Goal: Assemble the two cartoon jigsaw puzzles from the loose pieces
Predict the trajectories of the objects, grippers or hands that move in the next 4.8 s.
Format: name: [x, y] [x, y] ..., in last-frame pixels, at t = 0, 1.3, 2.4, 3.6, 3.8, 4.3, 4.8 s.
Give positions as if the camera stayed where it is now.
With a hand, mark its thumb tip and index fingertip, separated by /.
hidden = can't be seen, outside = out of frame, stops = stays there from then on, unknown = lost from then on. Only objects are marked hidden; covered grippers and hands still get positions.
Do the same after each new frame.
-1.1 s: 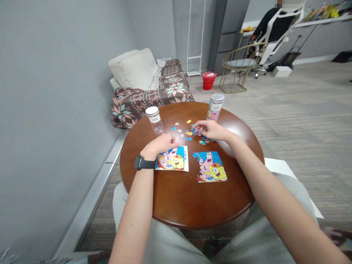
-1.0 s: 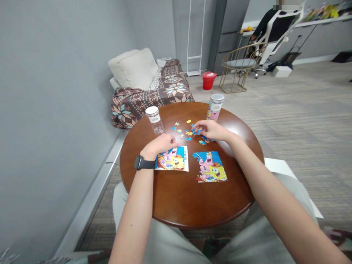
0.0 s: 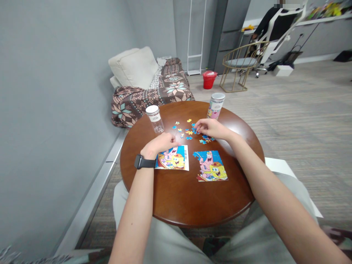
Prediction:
right hand: [200, 131]/[195, 129] [197, 130]/[194, 130] [196, 132]/[194, 132] [191, 142]/[190, 142] [191, 143]/[191, 142] [194, 139]/[190, 142] [193, 141]/[189, 140]

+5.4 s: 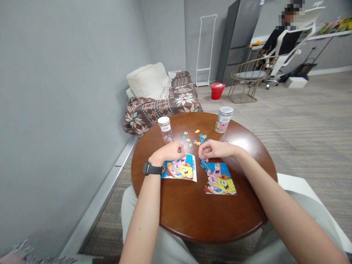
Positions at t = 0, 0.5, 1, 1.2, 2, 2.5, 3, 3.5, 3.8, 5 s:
blue jigsaw piece: [203, 161] [204, 164] [205, 167] [205, 168] [203, 152] [203, 154] [204, 168] [203, 166] stops
right hand: [201, 161]/[201, 159] [204, 164]/[203, 163] [204, 167]/[204, 166] [204, 167]/[203, 167] [203, 149]/[200, 150] [202, 154]/[200, 153] [202, 167]/[201, 166] [202, 166]/[201, 165] stops

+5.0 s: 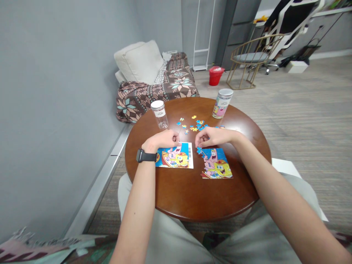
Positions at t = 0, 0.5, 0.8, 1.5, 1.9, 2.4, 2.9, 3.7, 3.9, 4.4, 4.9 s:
left hand: [180, 146]/[175, 145] [180, 146]/[175, 145] [180, 146]/[175, 145] [180, 146]/[175, 145] [180, 146]/[175, 145] [180, 146]/[176, 145] [199, 157]/[198, 155] [201, 159]/[199, 155] [201, 159]/[200, 154] stops
right hand: [199, 150]/[198, 150] [201, 153]/[199, 153] [201, 154]/[199, 154] [201, 156]/[200, 155] [201, 154]/[201, 155] [201, 155]/[199, 155] [206, 139]/[203, 143] stops

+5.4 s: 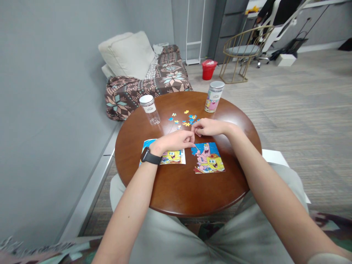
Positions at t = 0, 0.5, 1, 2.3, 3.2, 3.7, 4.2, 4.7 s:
left hand: [196, 147]/[191, 147] [196, 147]/[188, 145] [182, 138]/[172, 137] [198, 153]/[192, 142] [189, 133]/[189, 129] [187, 132]/[187, 128] [182, 128]/[174, 118] [178, 129]/[174, 120]
right hand: [198, 133]/[194, 138] [198, 133]/[193, 137] [196, 129]/[191, 133] [205, 118]/[204, 121] [205, 116]/[206, 122] [208, 122]/[206, 126] [217, 120]/[212, 122] [217, 125]/[209, 123]

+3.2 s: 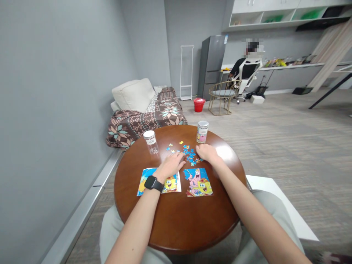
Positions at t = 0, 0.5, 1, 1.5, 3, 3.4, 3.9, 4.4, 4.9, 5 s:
pink patterned jigsaw piece: hidden hidden [203, 153] [203, 153] [198, 154] [189, 171] [190, 173] [190, 177] [188, 182] [188, 182]
left hand: [185, 162]/[185, 158] [183, 161]/[183, 157] [179, 157]/[172, 148] [175, 158]/[172, 150] [174, 161]/[175, 156] [174, 162]/[176, 157] [175, 164]/[170, 165] [177, 174]/[170, 170] stops
right hand: [198, 146]/[200, 151] [201, 151]/[199, 155] [208, 150]/[204, 151] [208, 154]/[201, 152] [199, 155]/[199, 156] [191, 174]/[190, 172] [191, 175]/[190, 175] [191, 179]/[190, 178] [189, 184]/[188, 184] [189, 184]/[188, 185]

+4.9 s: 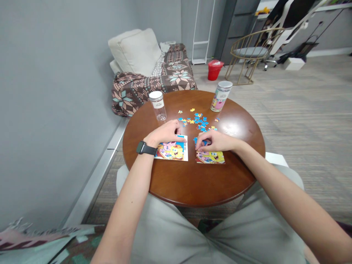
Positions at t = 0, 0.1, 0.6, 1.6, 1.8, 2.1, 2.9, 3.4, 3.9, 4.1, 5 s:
blue and orange jigsaw piece: hidden hidden hidden hidden hidden hidden hidden [211, 129] [211, 129] [212, 128] [243, 101]
left hand: [185, 140]/[178, 137] [185, 140]/[178, 137] [186, 142]/[177, 136] [186, 141]/[178, 137] [186, 140]/[178, 137] [186, 140]/[178, 136] [186, 126]/[179, 135] stops
right hand: [199, 151]/[197, 152] [198, 151]/[197, 152] [198, 153]/[197, 154] [197, 157]/[198, 152] [199, 135]/[199, 138] [202, 132]/[201, 138] [213, 124]/[210, 130] [219, 128]/[211, 125] [213, 128]/[209, 127] [212, 131]/[208, 128] [240, 102]/[239, 100]

